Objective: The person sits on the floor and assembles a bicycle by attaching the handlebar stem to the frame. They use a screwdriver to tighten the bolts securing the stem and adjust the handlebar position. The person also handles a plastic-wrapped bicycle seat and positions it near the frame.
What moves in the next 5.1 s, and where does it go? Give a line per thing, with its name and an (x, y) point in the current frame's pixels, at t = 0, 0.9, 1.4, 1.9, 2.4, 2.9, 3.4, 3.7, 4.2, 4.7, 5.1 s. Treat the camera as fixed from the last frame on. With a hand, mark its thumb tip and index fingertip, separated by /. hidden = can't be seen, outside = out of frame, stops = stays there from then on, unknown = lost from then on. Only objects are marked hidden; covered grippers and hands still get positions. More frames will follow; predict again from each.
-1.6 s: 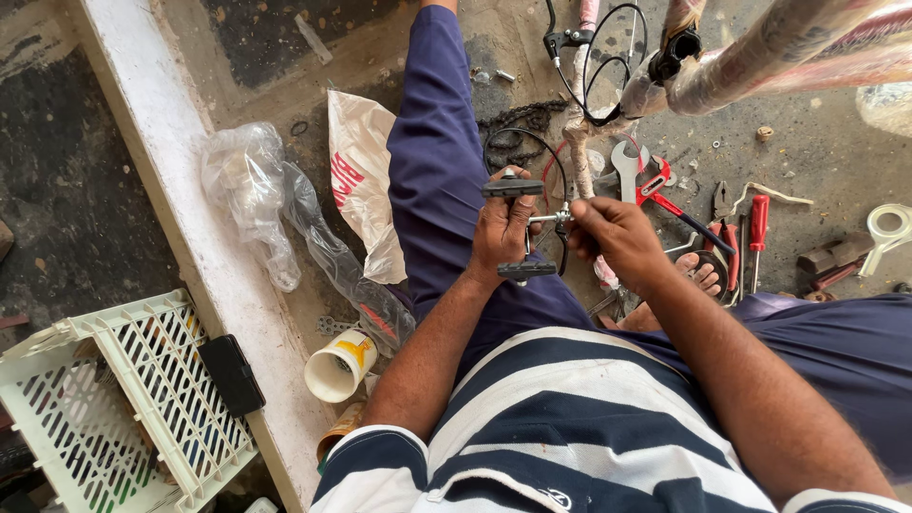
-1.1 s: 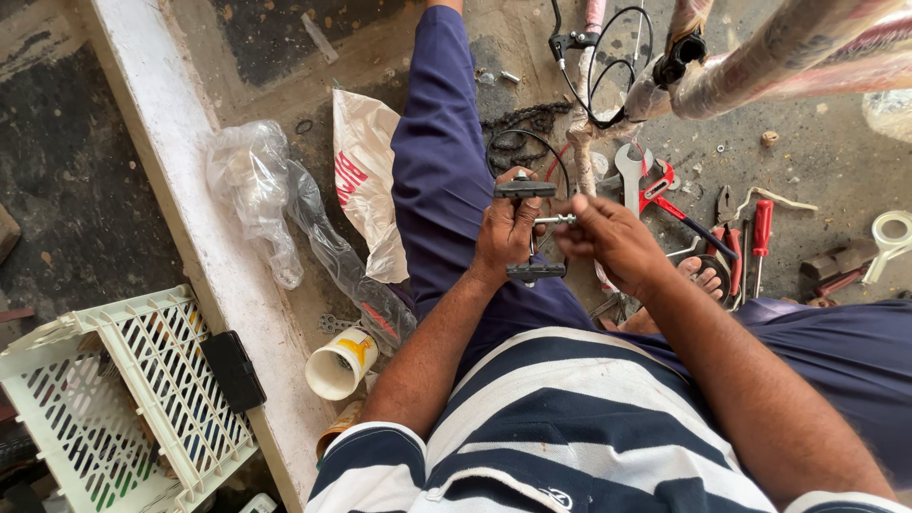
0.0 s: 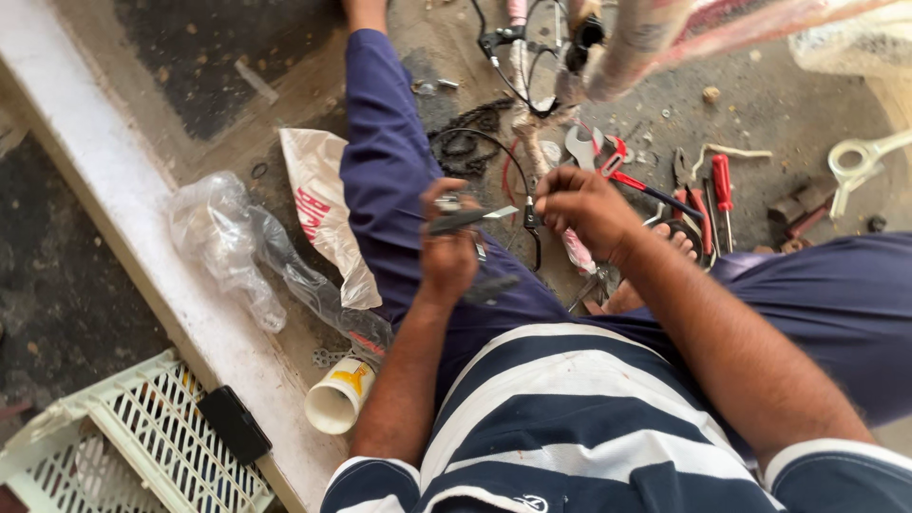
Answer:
black bicycle brake caliper: (465, 239) (380, 288) (384, 282) (397, 287) (414, 288) (398, 263) stops
plastic-wrapped black mudguard: (305, 282) (305, 282) (305, 282) (305, 282) (305, 282) (305, 282) (322, 284) (326, 277) (205, 233) (250, 9) (389, 82)
left hand: (473, 204)/(465, 182) (341, 289)/(362, 261) (388, 323)/(382, 293) (432, 314)/(421, 303) (441, 306)/(416, 302) (273, 300)/(292, 305) (351, 291)/(315, 309) (376, 290)/(325, 308) (297, 305)/(209, 322) (448, 286)/(272, 268) (310, 237)/(210, 130)
right hand: (541, 207)/(540, 196) (617, 201)/(607, 188) (591, 184)/(597, 168) (550, 264)/(555, 229) (644, 288)/(652, 239) (643, 202)/(621, 160) (627, 212)/(620, 172) (629, 215)/(622, 178) (585, 242)/(565, 187) (333, 262)/(308, 161) (423, 236)/(405, 166)

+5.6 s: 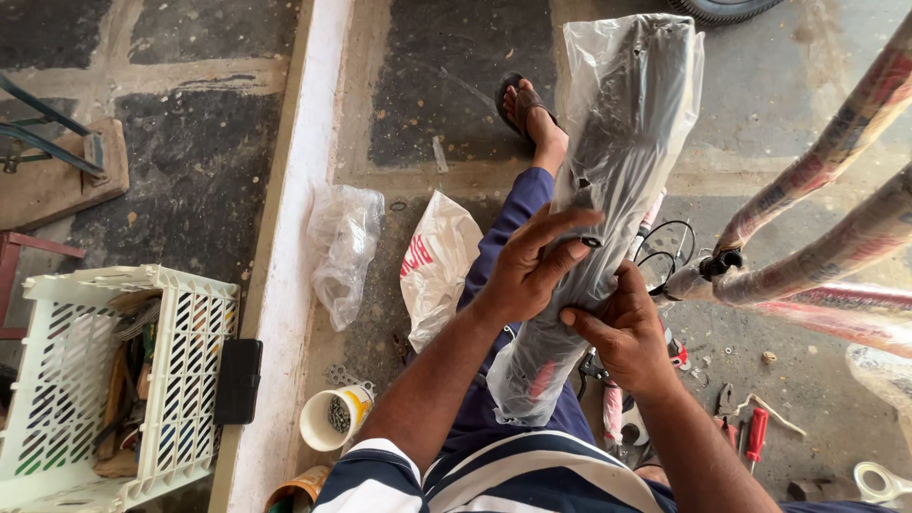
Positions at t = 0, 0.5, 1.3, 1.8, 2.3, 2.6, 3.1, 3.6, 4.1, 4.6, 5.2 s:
black bicycle brake caliper: (496, 320) (496, 320) (496, 320) (496, 320) (489, 332) (471, 329) (446, 287) (476, 212) (543, 205) (447, 256) (429, 236)
plastic-wrapped black mudguard: (601, 214) (576, 206) (545, 254) (625, 308) (634, 302) (653, 306) (669, 309) (700, 312) (686, 324) (628, 344) (660, 323)
left hand: (581, 249)/(593, 226) (561, 235)/(566, 218) (518, 193)/(513, 176) (489, 343)/(428, 307) (496, 374)/(442, 322) (474, 367)/(455, 341) (436, 321)/(429, 308) (452, 200)/(458, 189) (553, 187)/(549, 177) (501, 240)/(461, 212) (481, 293)/(480, 293)
right hand: (570, 315)/(588, 258) (535, 351)/(535, 316) (574, 352)/(566, 310) (676, 404)/(670, 374) (687, 413)/(681, 386) (708, 416)/(713, 392) (721, 417)/(737, 394) (807, 458)/(819, 423) (822, 433)/(807, 399) (720, 412)/(716, 369) (742, 413)/(756, 367)

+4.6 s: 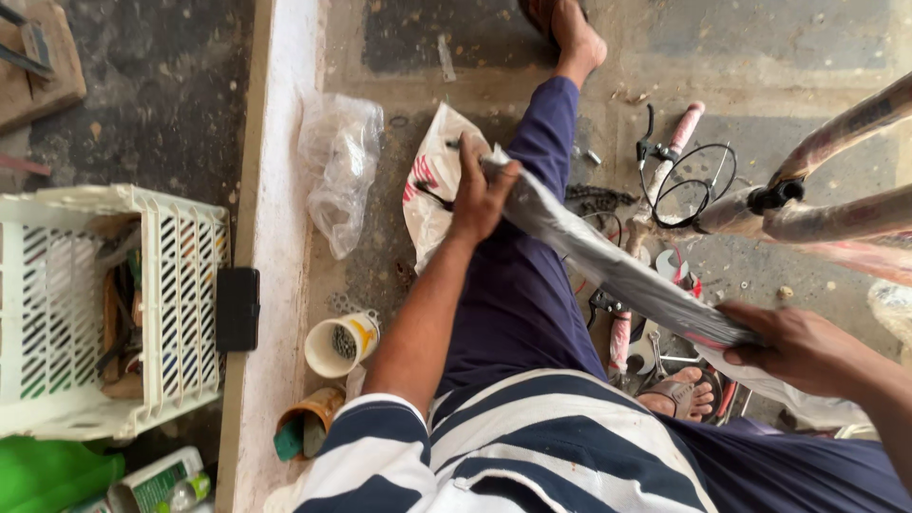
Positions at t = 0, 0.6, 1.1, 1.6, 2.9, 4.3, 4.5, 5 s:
black bicycle brake caliper: (445, 178) (424, 154) (409, 136) (479, 91) (414, 192) (519, 53) (544, 39) (511, 19)
plastic-wrapped black mudguard: (634, 282) (666, 260) (681, 260) (704, 237) (688, 241) (711, 237) (709, 223) (725, 207)
left hand: (509, 163)/(462, 127) (477, 221)/(476, 220) (452, 164)/(437, 154) (478, 78)/(497, 85) (420, 175)/(429, 188) (519, 92)/(535, 77) (521, 83)/(559, 65) (534, 59)/(528, 38)
right hand: (721, 352)/(720, 309) (741, 353)/(760, 308) (744, 361)/(765, 324) (771, 379)/(784, 343) (741, 362)/(752, 316) (758, 359)/(770, 318) (761, 360)/(775, 325) (790, 365)/(811, 326)

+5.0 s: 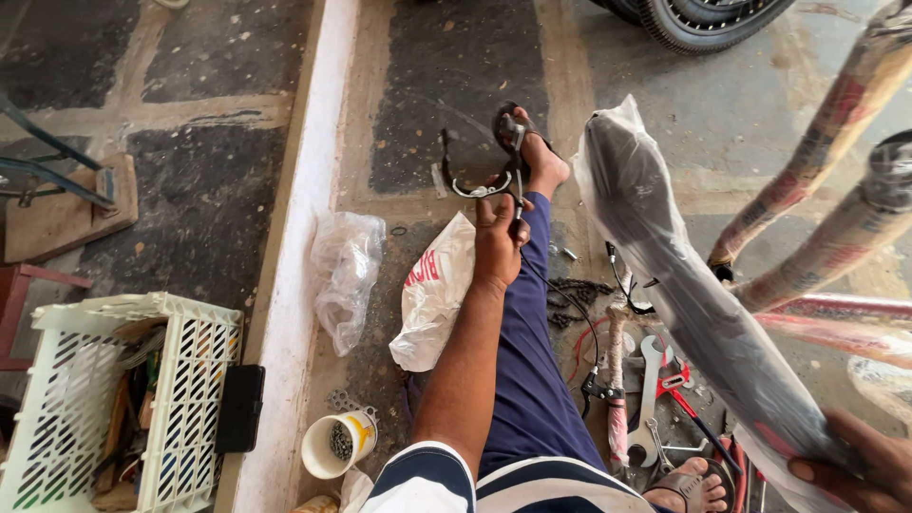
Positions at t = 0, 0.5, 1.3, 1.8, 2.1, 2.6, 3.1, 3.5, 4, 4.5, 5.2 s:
black bicycle brake caliper: (482, 171) (533, 184) (621, 213) (630, 218) (628, 216) (625, 224) (616, 232) (587, 260) (601, 232) (551, 195) (571, 188)
plastic-wrapped black mudguard: (698, 306) (702, 312) (702, 334) (703, 337) (697, 337) (692, 333) (680, 311) (609, 285) (662, 274) (735, 268) (656, 217)
left hand: (505, 195)/(500, 180) (550, 220)/(539, 191) (597, 256)/(582, 234) (600, 258)/(587, 232) (602, 258)/(586, 234) (597, 260)/(594, 234) (590, 267)/(593, 237) (557, 269)/(564, 252) (595, 293)/(604, 283) (594, 227)/(579, 207) (612, 212)/(600, 202)
right hand: (796, 466)/(808, 422) (808, 463)/(819, 416) (782, 468)/(795, 422) (769, 469)/(787, 420) (757, 469)/(775, 427) (766, 466)/(772, 419) (776, 459)/(775, 406) (719, 415)/(703, 360) (847, 445)/(822, 379) (899, 345)/(842, 285) (766, 308)/(757, 298)

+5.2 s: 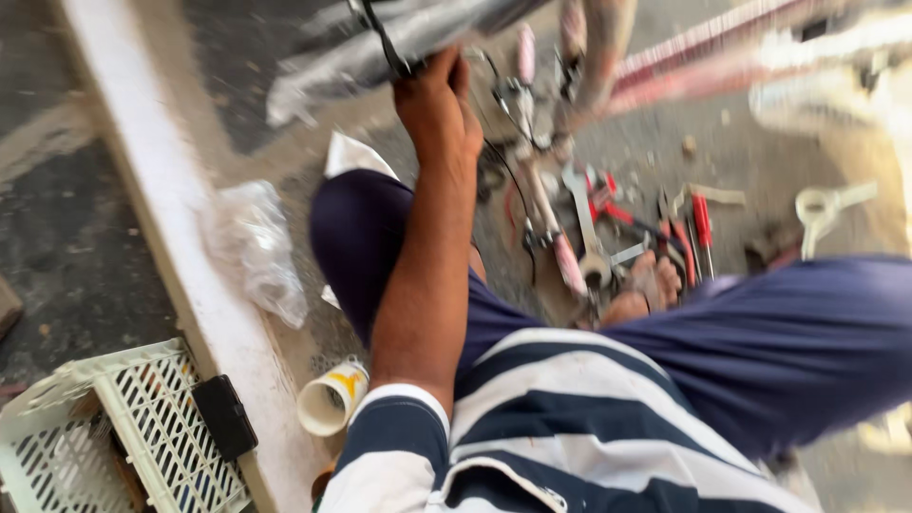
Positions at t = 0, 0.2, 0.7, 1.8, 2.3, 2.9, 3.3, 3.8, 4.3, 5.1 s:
black bicycle brake caliper: (388, 46) (417, 59) (406, 72) (451, 68) (526, 123) (486, 64) (513, 98) (538, 78) (536, 66) (557, 64)
plastic-wrapped black mudguard: (428, 31) (415, 48) (395, 64) (555, 60) (562, 112) (531, 52) (628, 69) (640, 50) (711, 17) (727, 1)
left hand: (445, 50)/(429, 46) (470, 53)/(452, 53) (458, 62)/(436, 59) (491, 74)/(474, 69) (480, 61)/(446, 60) (507, 81)/(471, 78) (534, 113)/(498, 109) (594, 152)/(547, 120) (560, 125)/outside (588, 94)/(521, 11)
right hand: (591, 81)/(574, 75) (666, 126)/(657, 116) (614, 214)/(615, 208) (582, 226)/(585, 220) (593, 146)/(585, 141) (534, 94)/(523, 74) (559, 119)/(562, 105) (553, 110)/(549, 97) (563, 104)/(563, 85) (575, 98)/(587, 87)

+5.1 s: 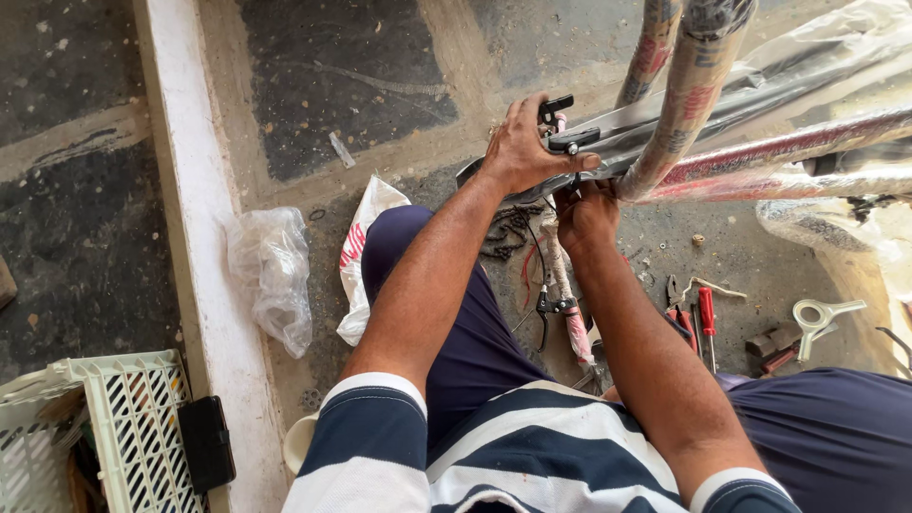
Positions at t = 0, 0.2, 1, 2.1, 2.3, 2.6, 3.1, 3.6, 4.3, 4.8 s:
black bicycle brake caliper: (567, 141) (567, 142) (556, 116) (559, 119) (556, 113) (562, 111) (561, 106) (572, 100) (547, 113) (537, 114)
plastic-wrapped black mudguard: (720, 108) (724, 108) (701, 102) (674, 80) (665, 83) (656, 79) (663, 93) (701, 110) (710, 113) (716, 104)
left hand: (592, 170)/(541, 95) (592, 174)/(541, 94) (584, 179)/(551, 75) (576, 193)/(546, 86) (573, 187)/(542, 84) (577, 192)/(554, 86) (573, 181)/(556, 76) (587, 179)/(562, 78) (563, 191)/(542, 109) (556, 192)/(543, 127)
right hand: (583, 172)/(595, 164) (589, 166)/(595, 161) (589, 178)/(571, 180) (645, 157)/(554, 155) (632, 153)/(561, 148) (623, 153)/(566, 147) (604, 161)/(562, 157) (584, 170)/(555, 160) (594, 159)/(559, 157) (649, 156)/(664, 130)

